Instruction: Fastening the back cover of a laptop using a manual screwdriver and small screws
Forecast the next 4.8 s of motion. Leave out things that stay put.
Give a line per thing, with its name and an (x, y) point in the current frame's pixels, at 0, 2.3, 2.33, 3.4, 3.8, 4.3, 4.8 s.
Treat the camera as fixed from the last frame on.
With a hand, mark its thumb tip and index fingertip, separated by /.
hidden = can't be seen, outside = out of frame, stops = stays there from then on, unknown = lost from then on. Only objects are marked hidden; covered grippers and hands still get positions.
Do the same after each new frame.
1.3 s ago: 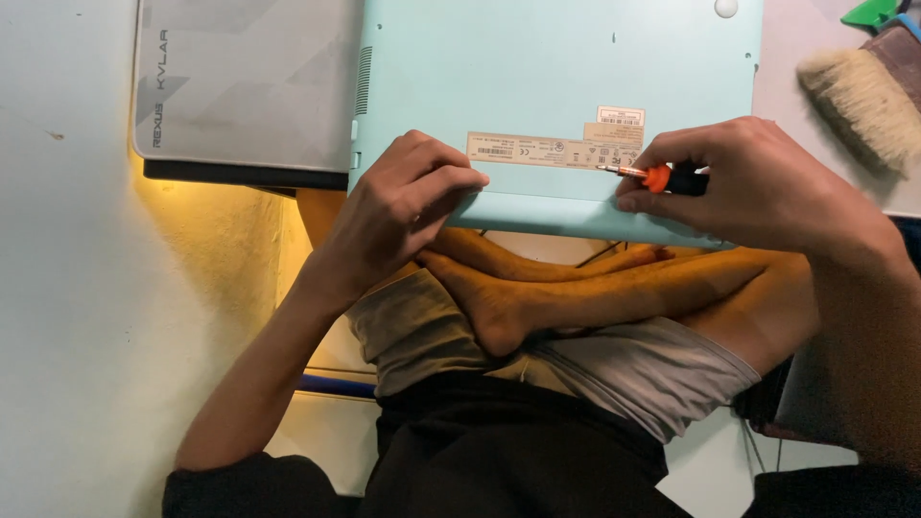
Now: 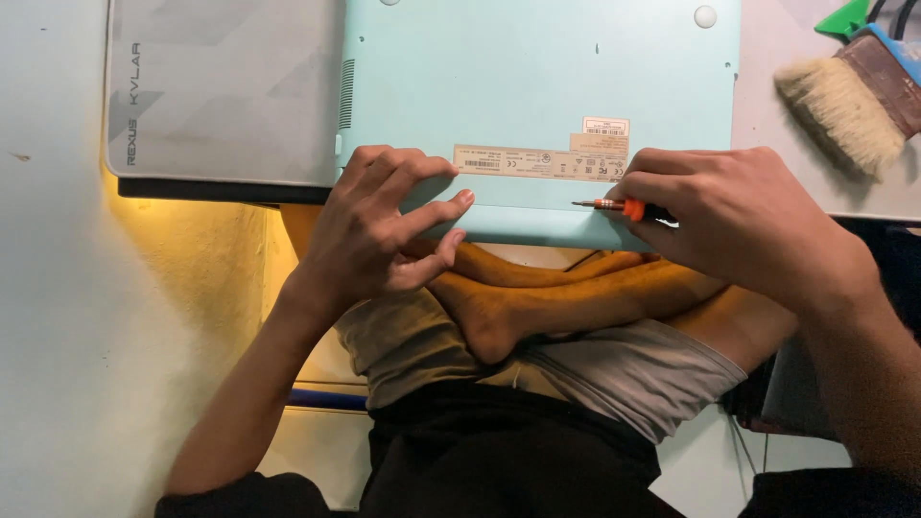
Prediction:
orange and black screwdriver: (636, 210) outside outside (773, 38) (806, 25) outside outside
right hand: (635, 222)/(626, 198) outside outside (719, 68)/(726, 12) (779, 71)/(778, 9) outside outside

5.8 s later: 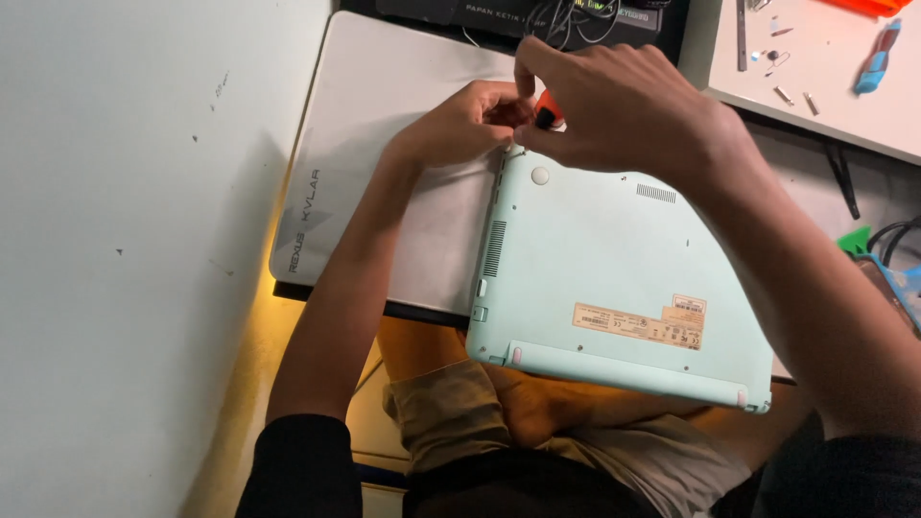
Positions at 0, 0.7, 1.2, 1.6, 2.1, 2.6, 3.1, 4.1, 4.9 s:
orange and black screwdriver: (547, 112) (529, 88) (528, 98) (529, 97) (531, 95) (516, 104) (516, 98) (516, 91) (506, 112)
left hand: (510, 142)/(533, 132) (535, 143)/(533, 118) (529, 148)/(516, 141) (539, 152)/(524, 139) (523, 144)/(523, 138) (498, 123)/(508, 129) (503, 122)/(522, 113) (499, 118)/(512, 128) (488, 95)/(505, 130)
right hand: (529, 125)/(544, 85) (489, 74)/(555, 74) (505, 91)/(532, 78) (459, 104)/(507, 94) (526, 94)/(538, 68) (481, 65)/(547, 74) (505, 63)/(538, 67) (499, 78)/(542, 82) (506, 58)/(521, 61)

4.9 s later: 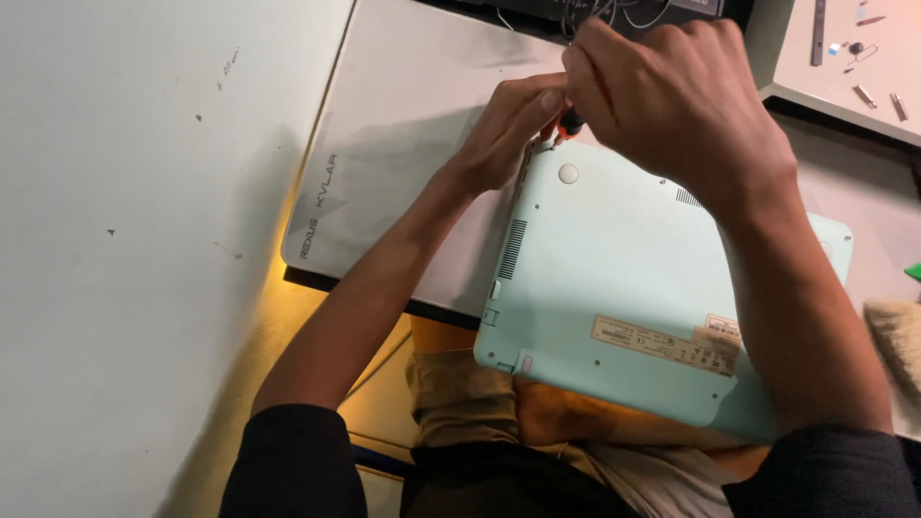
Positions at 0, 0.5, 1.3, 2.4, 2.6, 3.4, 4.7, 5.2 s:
orange and black screwdriver: (573, 115) (589, 102) (589, 102) (568, 107) (589, 93) (578, 106) (532, 102) (559, 99)
small laptop screw: (554, 147) (556, 150) (557, 156) (545, 149) (553, 148) (552, 151) hidden (536, 137)
left hand: (558, 97)/(568, 134) (546, 92)/(567, 124) (528, 71)/(578, 123) (513, 71)/(571, 115) (504, 60)/(566, 112) (521, 59)/(576, 108) (499, 41)/(542, 90) (511, 49)/(554, 108)
right hand: (583, 56)/(599, 60) (558, 63)/(638, 84) (582, 76)/(612, 57) (571, 72)/(619, 81) (561, 101)/(636, 91) (576, 119)/(583, 106) (547, 115)/(541, 90) (565, 104)/(567, 102)

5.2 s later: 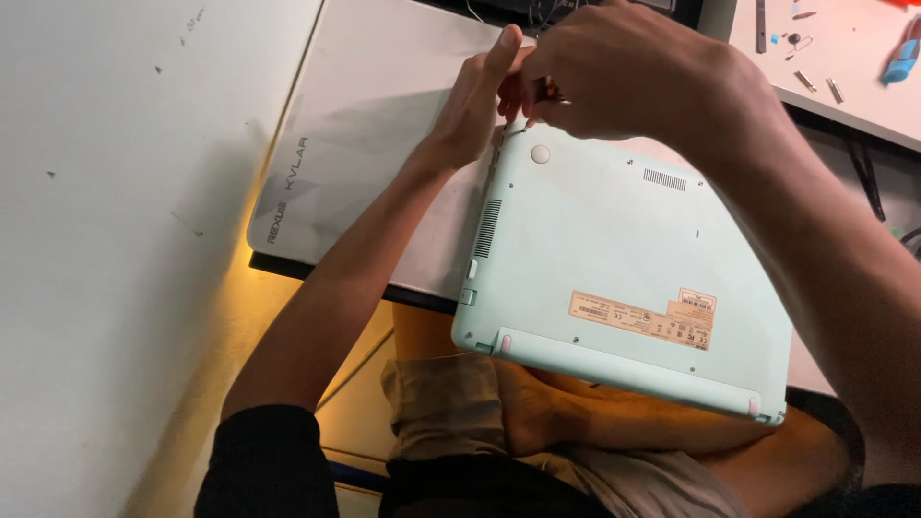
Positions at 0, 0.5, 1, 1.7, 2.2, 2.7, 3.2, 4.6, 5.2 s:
orange and black screwdriver: (544, 92) (525, 91) (756, 278) (872, 451) (879, 282) (710, 78) (695, 102) (670, 62) (669, 57)
mint green laptop: (639, 262) (639, 262) (639, 262) (643, 268) (605, 233) (626, 230) stops
small laptop screw: (525, 128) (520, 130) (537, 141) (563, 160) (563, 160) hidden hidden hidden hidden
small laptop screw: (630, 161) (630, 161) (630, 161) (630, 161) (630, 161) (619, 137) (609, 114) hidden hidden
left hand: (503, 37)/(540, 100) (484, 30)/(524, 97) (577, 192)/(596, 141) (715, 409)/(768, 383) (685, 385)/(748, 353) (597, 108)/(608, 111) (594, 91)/(603, 109) (626, 130)/(633, 105) (642, 117)/(643, 101)
right hand: (551, 96)/(552, 94) (536, 102)/(527, 91) (738, 285)/(746, 262) (859, 455)/(867, 431) (863, 290)/(893, 267) (716, 67)/(718, 75) (697, 88)/(703, 96) (651, 66)/(679, 49) (657, 51)/(697, 62)

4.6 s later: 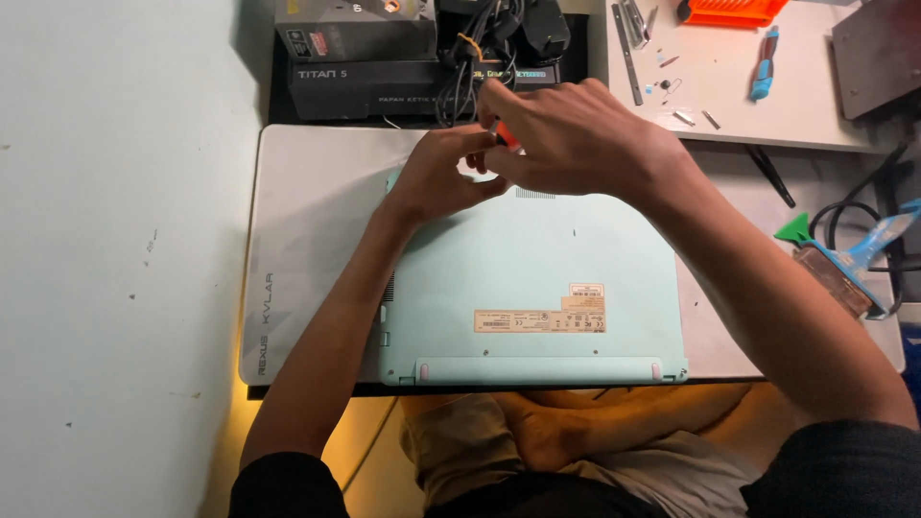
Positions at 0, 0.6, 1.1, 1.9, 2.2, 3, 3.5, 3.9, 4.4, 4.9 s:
orange and black screwdriver: (507, 135) (508, 130) (521, 142) (518, 140) (522, 139) (518, 127) (515, 147) (514, 145) (516, 146) (511, 159)
left hand: (505, 186)/(501, 167) (509, 175)/(507, 163) (519, 174)/(512, 158) (522, 175)/(507, 169) (526, 177)/(512, 164) (515, 162)/(511, 159) (524, 180)/(509, 166) (517, 181)/(497, 171) (509, 183)/(501, 168) (517, 180)/(509, 167)
right hand: (490, 144)/(513, 123) (495, 130)/(532, 127) (493, 122)/(568, 147) (488, 120)/(540, 127) (492, 122)/(550, 129) (504, 119)/(540, 123) (491, 118)/(533, 123) (489, 128)/(557, 126) (488, 137)/(521, 132) (486, 128)/(543, 128)

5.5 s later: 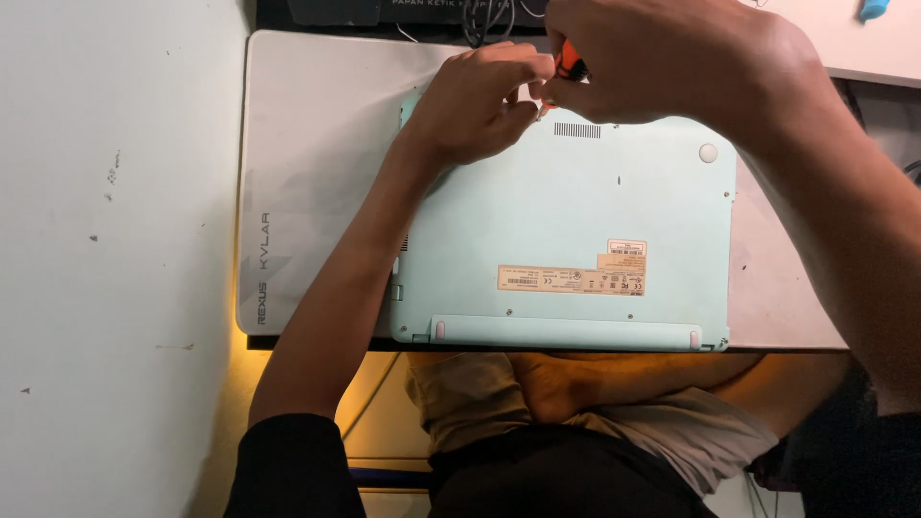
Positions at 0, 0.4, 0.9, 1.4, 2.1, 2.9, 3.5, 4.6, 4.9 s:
orange and black screwdriver: (567, 68) (544, 75) (562, 92) (552, 76) (567, 90) (692, 106) (674, 118) (669, 120) (662, 110)
left hand: (523, 111)/(549, 89) (519, 94)/(519, 105) (516, 99)/(515, 113) (516, 99)/(521, 106) (521, 96)/(510, 109) (581, 155)/(595, 129) (584, 160)/(598, 131) (585, 162)/(598, 130) (589, 166)/(601, 127)
right hand: (557, 74)/(595, 49) (546, 88)/(567, 75) (570, 83)/(590, 81) (552, 79)/(565, 78) (577, 105)/(585, 88) (684, 121)/(682, 95) (665, 126)/(664, 106) (669, 127)/(667, 109) (671, 118)/(663, 95)

